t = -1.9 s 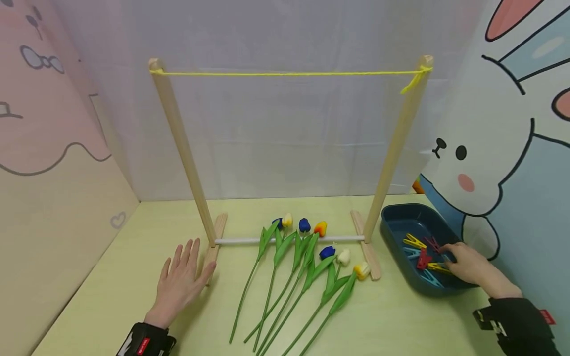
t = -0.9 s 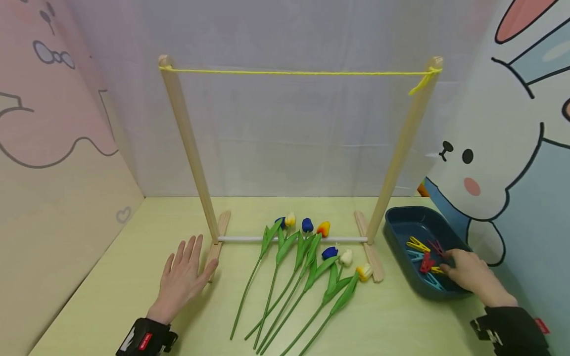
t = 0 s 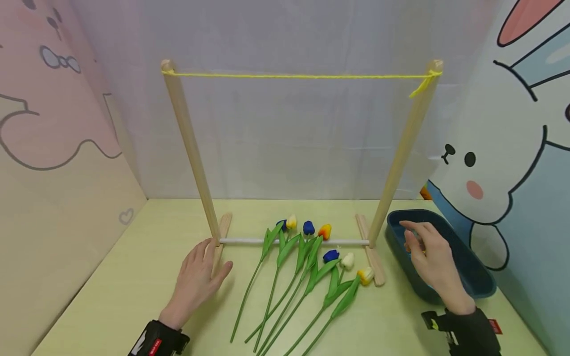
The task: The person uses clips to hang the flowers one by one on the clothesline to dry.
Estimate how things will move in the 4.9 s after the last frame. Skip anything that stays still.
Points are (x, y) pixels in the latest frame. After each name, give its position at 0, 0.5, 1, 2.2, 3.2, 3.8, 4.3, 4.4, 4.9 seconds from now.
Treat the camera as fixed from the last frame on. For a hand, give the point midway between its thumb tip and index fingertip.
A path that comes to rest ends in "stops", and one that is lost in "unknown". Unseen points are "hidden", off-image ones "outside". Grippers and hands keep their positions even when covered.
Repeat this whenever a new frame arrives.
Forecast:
blue tulip: (258, 266) (258, 266) (258, 266) (258, 266) (247, 239) (236, 221) (220, 202) (219, 200) (216, 187)
light blue clip: hidden hidden hidden (385, 231) (384, 222) (384, 221) (387, 213) (387, 210) (379, 199)
left hand: (223, 250) (244, 261) (249, 270) (255, 275) (247, 244) (237, 227) (226, 203) (225, 200) (221, 190)
right hand: (402, 228) (372, 217) (363, 225) (382, 219) (378, 221) (379, 219) (382, 211) (381, 209) (373, 190)

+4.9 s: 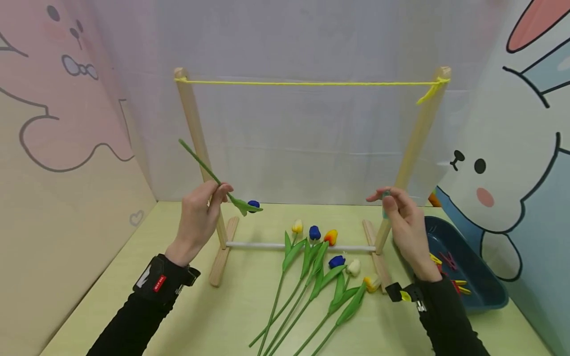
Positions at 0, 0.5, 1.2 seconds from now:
blue tulip: (224, 190) (224, 173) (224, 158)
light blue clip: (386, 205) (373, 179) (345, 146)
left hand: (228, 192) (230, 180) (230, 162)
right hand: (379, 195) (370, 170) (342, 142)

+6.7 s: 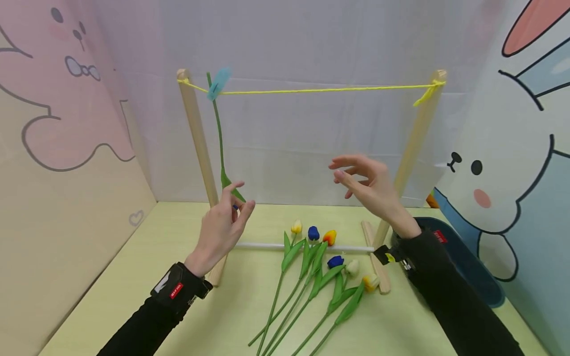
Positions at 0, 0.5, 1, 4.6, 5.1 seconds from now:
red clip: hidden hidden (436, 275) (430, 238) (402, 219)
left hand: (248, 194) (254, 211) (255, 222) (268, 257) (276, 276)
right hand: (334, 169) (359, 191) (393, 210) (433, 232) (408, 212)

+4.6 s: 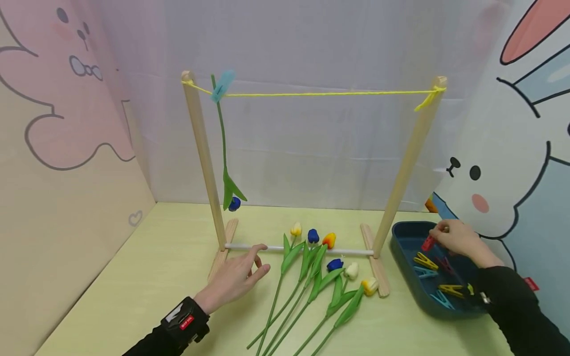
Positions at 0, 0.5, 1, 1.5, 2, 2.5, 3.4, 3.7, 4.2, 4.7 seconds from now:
orange-red tulip: (305, 287) (305, 287) (305, 287) (305, 287) (305, 287) (305, 287) (300, 281) (296, 275) (289, 260) (283, 247)
red clip: (429, 241) (402, 222) (371, 229) (361, 234) (360, 236) (358, 236) (366, 235) (369, 234) (375, 228) (375, 227)
left hand: (268, 258) (275, 278) (271, 291) (274, 289) (294, 295) (297, 300) (300, 285) (299, 279) (294, 262) (284, 248)
right hand: (432, 236) (408, 216) (377, 223) (367, 225) (365, 229) (364, 230) (372, 229) (376, 228) (381, 222) (378, 223)

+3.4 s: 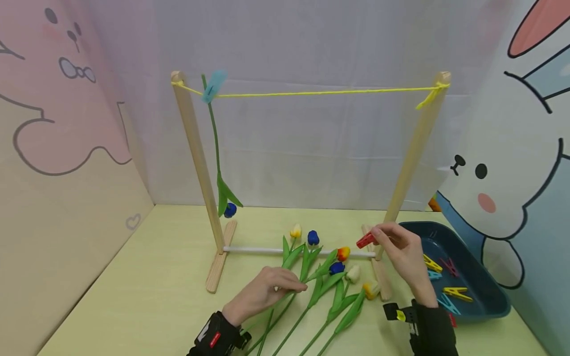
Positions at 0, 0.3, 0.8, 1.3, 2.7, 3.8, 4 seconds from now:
orange-red tulip: (299, 286) (295, 280) (287, 265) (280, 252) (245, 212) (242, 166) (243, 161)
red clip: (366, 239) (370, 238) (376, 232) (375, 231) (354, 186) (312, 124) (299, 112)
left hand: (299, 290) (298, 284) (293, 267) (282, 254) (247, 211) (248, 168) (249, 163)
right hand: (373, 232) (377, 231) (382, 225) (379, 226) (360, 186) (314, 123) (301, 107)

